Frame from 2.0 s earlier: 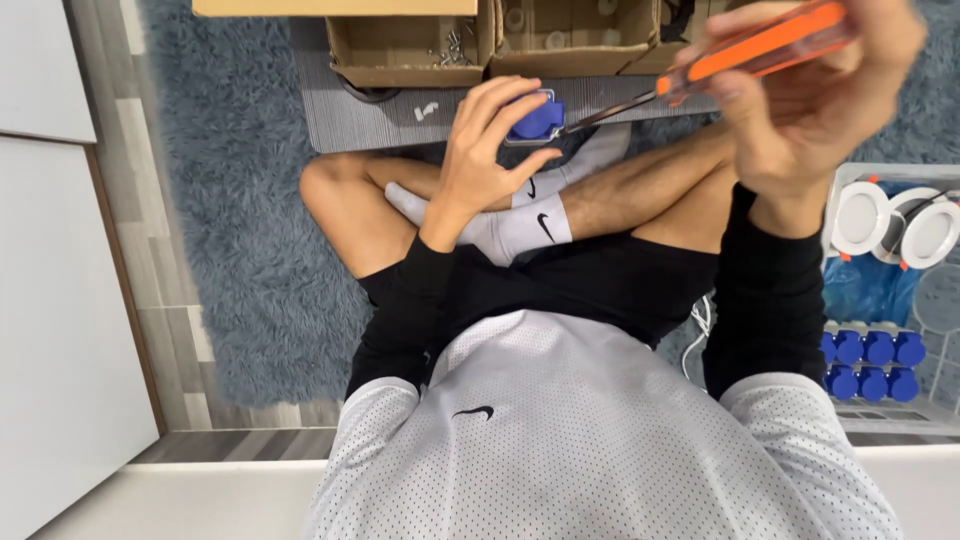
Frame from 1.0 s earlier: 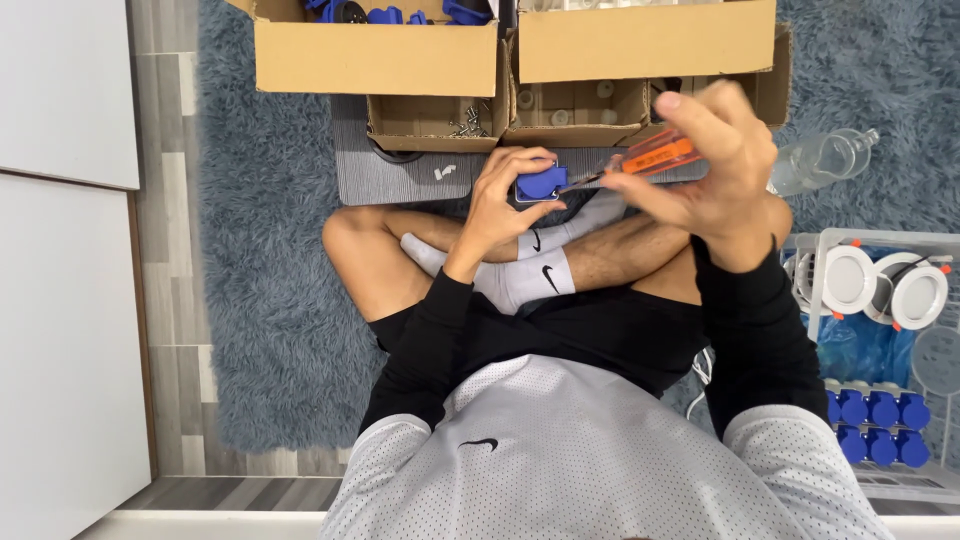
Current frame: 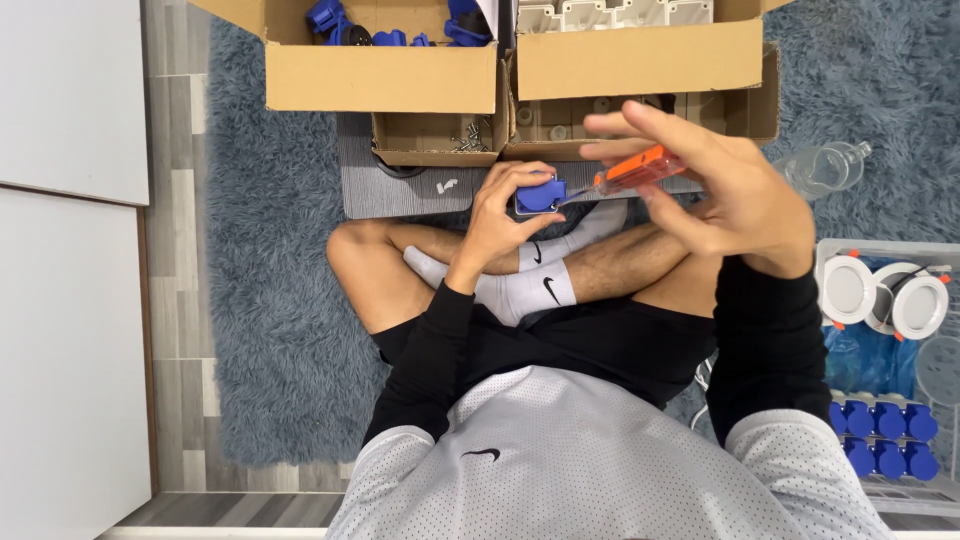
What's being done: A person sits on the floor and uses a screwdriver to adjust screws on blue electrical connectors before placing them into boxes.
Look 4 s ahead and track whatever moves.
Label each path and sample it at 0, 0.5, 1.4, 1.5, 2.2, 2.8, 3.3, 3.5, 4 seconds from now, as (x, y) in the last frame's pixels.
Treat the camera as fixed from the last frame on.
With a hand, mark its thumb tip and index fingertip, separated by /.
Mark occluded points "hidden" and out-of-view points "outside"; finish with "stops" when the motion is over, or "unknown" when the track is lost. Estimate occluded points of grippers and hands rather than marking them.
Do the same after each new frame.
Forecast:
orange-handled screwdriver: (622, 177) (624, 177) (606, 180) (608, 173) (586, 191) (587, 195) (599, 187) stops
right hand: (641, 200)/(629, 108) (569, 178)/(614, 116) (577, 187)/(594, 120) (611, 195)/(590, 119) (567, 198)/(569, 151) (573, 203)/(569, 160) (607, 194)/(578, 147) (591, 193)/(583, 154) (578, 204)/(569, 147)

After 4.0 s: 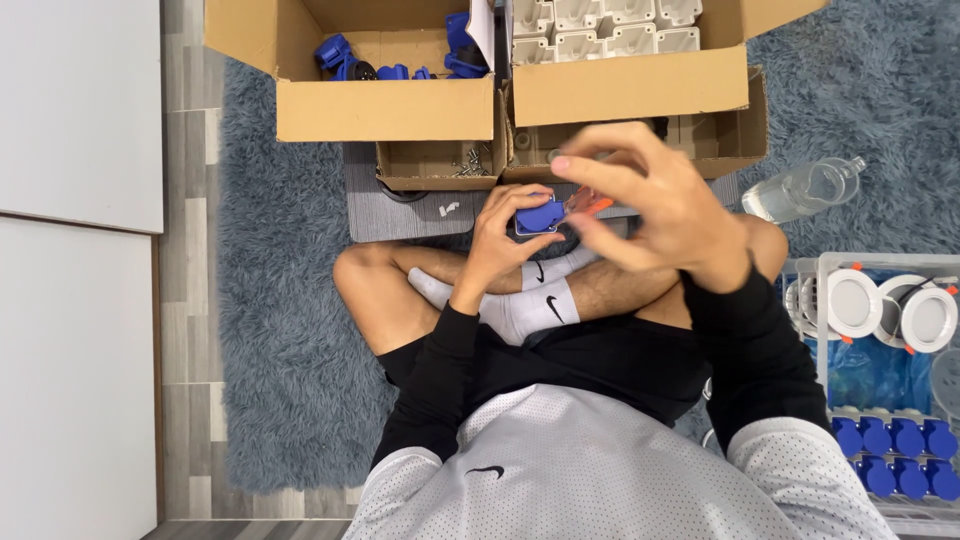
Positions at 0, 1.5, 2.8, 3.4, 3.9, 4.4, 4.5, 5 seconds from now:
orange-handled screwdriver: (591, 202) (513, 153) (622, 199) (631, 224) (580, 241) (472, 249) (456, 238) (466, 220)
left hand: (563, 237)/(551, 199) (562, 229)/(547, 202) (478, 211)/(476, 205) (490, 232)/(485, 235) (560, 275)/(552, 238) (500, 262)/(466, 223) (473, 251)/(428, 210) (480, 230)/(425, 200)
right hand: (571, 218)/(560, 164) (508, 163)/(524, 133) (663, 199)/(703, 170) (660, 228)/(708, 197) (571, 255)/(602, 201) (548, 234)/(558, 192) (541, 234)/(552, 193) (531, 241)/(543, 199)

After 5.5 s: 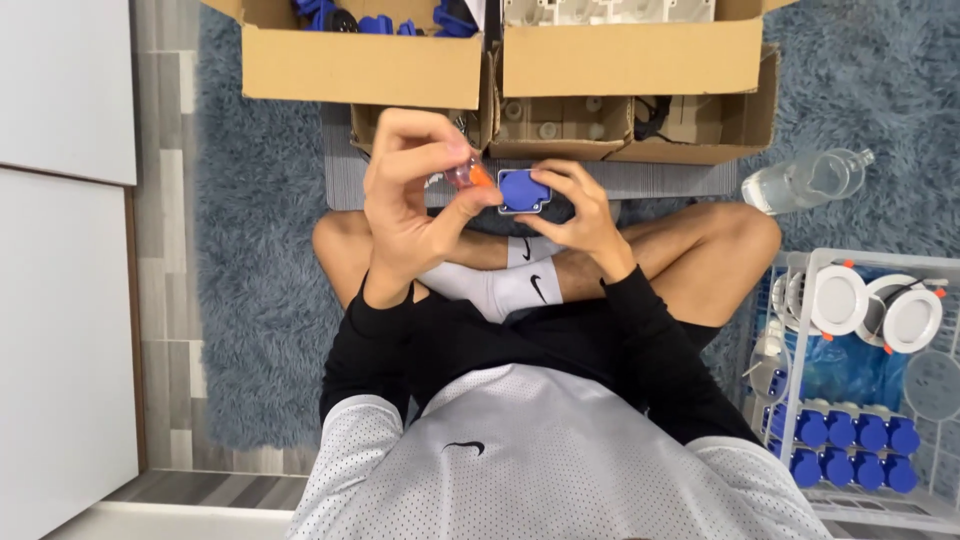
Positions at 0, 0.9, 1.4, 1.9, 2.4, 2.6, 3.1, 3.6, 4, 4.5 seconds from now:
orange-handled screwdriver: (474, 175) (482, 176) (492, 179) (501, 186) (508, 185) (498, 179) stops
left hand: (500, 192)/(467, 143) (502, 195)/(509, 144) (505, 191)/(522, 144) (490, 187)/(523, 148) (513, 201)/(530, 149) (516, 195)/(524, 140) (489, 183)/(523, 145) (508, 197)/(523, 150) (506, 197)/(523, 150) (508, 194)/(519, 143)

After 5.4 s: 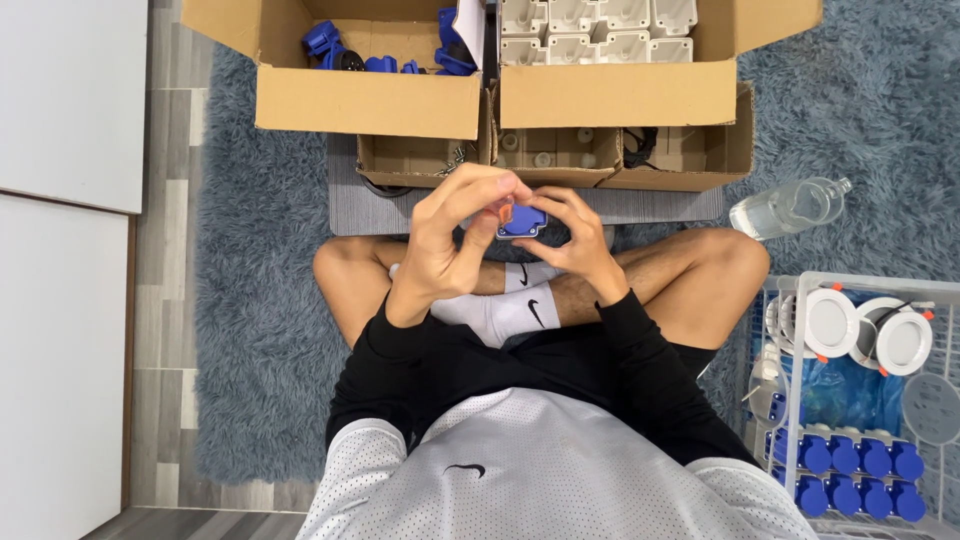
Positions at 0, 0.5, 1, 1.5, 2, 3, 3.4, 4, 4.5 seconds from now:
orange-handled screwdriver: (502, 208) (502, 210) (495, 208) (499, 207) (510, 208) (401, 146) (402, 141) (351, 185) (350, 245)
left hand: (505, 222)/(521, 179) (518, 225)/(516, 174) (519, 232)/(508, 175) (491, 213)/(512, 171) (519, 231)/(517, 175) (415, 149)/(361, 133) (416, 148)/(361, 129) (361, 182)/(262, 189) (339, 251)/(218, 258)

